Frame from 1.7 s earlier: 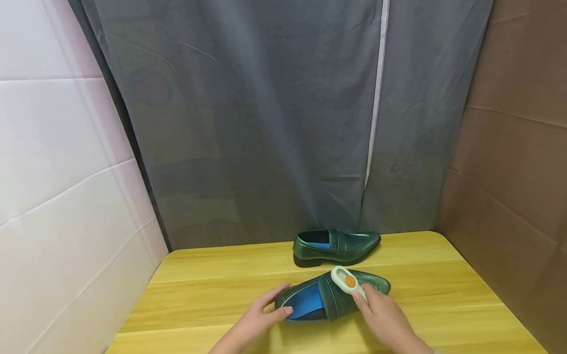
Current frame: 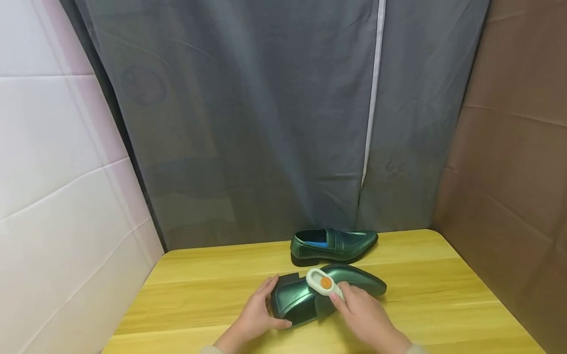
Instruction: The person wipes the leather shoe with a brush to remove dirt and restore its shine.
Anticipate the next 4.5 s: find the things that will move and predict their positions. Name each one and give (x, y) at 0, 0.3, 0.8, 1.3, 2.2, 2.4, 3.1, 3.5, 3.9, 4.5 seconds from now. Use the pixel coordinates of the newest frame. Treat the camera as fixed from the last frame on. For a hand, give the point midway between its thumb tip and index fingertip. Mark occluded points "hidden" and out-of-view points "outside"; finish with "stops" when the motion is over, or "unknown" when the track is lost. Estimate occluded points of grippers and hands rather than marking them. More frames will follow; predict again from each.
white shoe brush with orange button: (326, 284) (317, 286) (290, 304) (285, 307) (319, 288) (321, 288) (364, 282) (383, 282) (371, 277) (330, 277)
right hand: (320, 293) (311, 294) (289, 309) (282, 312) (314, 292) (317, 291) (356, 289) (374, 289) (363, 283) (325, 281)

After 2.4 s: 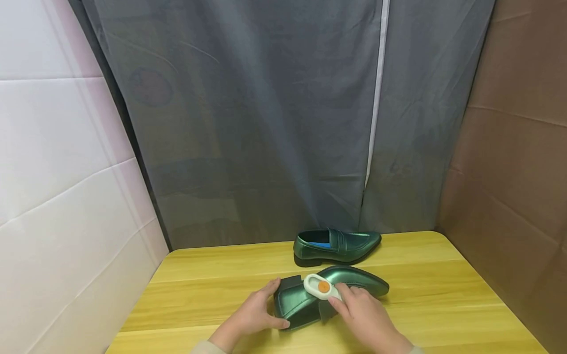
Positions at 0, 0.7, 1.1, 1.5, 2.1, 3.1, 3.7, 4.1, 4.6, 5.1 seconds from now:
white shoe brush with orange button: (323, 288) (367, 283) (386, 283) (374, 278) (333, 278) (289, 296) (305, 288) (328, 279) (369, 278) (391, 284)
right hand: (319, 291) (359, 290) (377, 290) (366, 284) (328, 281) (288, 298) (303, 289) (325, 283) (363, 281) (386, 289)

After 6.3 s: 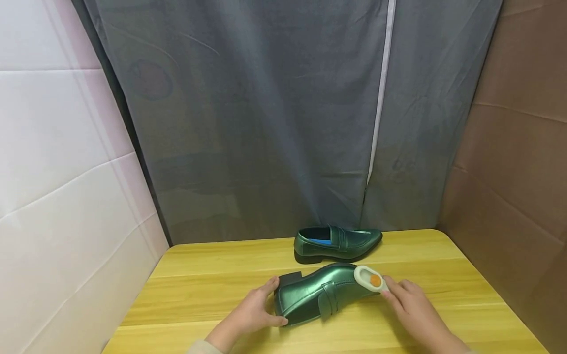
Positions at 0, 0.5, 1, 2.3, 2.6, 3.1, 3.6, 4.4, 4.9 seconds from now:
white shoe brush with orange button: (374, 281) (350, 283) (316, 289) (289, 294) (303, 282) (329, 273) (355, 271) (387, 280) (397, 285)
right hand: (368, 282) (346, 283) (312, 288) (286, 291) (300, 281) (326, 274) (350, 275) (381, 284) (390, 290)

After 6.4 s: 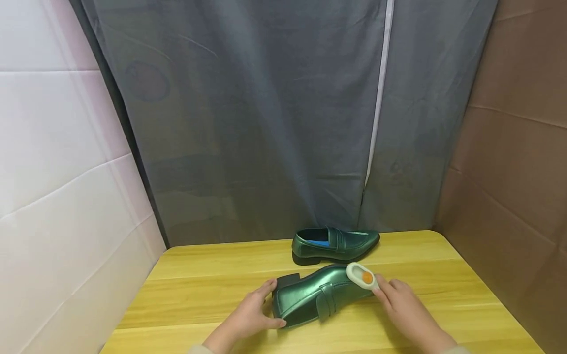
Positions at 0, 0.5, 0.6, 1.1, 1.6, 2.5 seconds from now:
white shoe brush with orange button: (365, 278) (344, 276) (339, 276) (314, 284) (285, 303) (312, 276)
right hand: (360, 281) (341, 279) (337, 279) (311, 284) (283, 300) (310, 278)

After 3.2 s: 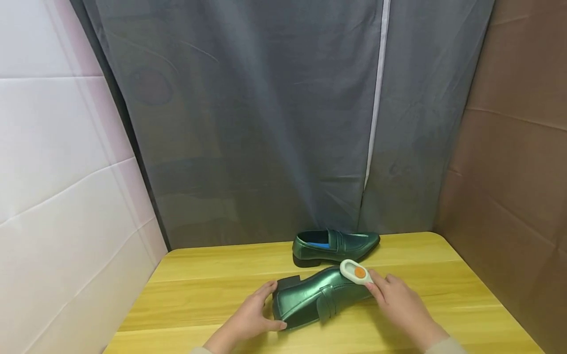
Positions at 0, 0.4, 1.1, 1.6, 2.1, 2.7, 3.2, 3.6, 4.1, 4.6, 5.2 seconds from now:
white shoe brush with orange button: (359, 273) (379, 280) (397, 289) (390, 288) (365, 284) (340, 284) (313, 292) (293, 304) (288, 296) (318, 279) (362, 276)
right hand: (354, 277) (373, 283) (391, 295) (385, 293) (361, 287) (337, 286) (310, 291) (290, 300) (287, 294) (316, 281) (356, 279)

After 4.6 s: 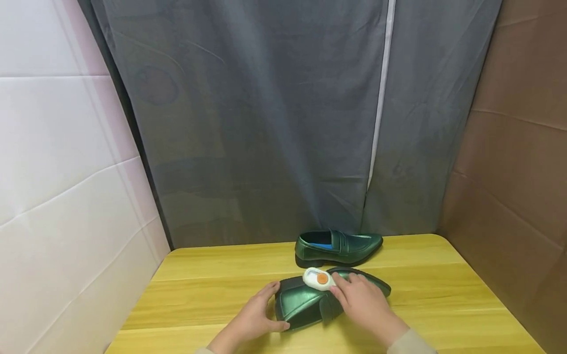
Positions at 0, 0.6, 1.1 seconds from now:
white shoe brush with orange button: (321, 279) (364, 277) (386, 279)
left hand: (273, 302) (273, 302) (273, 286)
right hand: (318, 281) (359, 280) (380, 284)

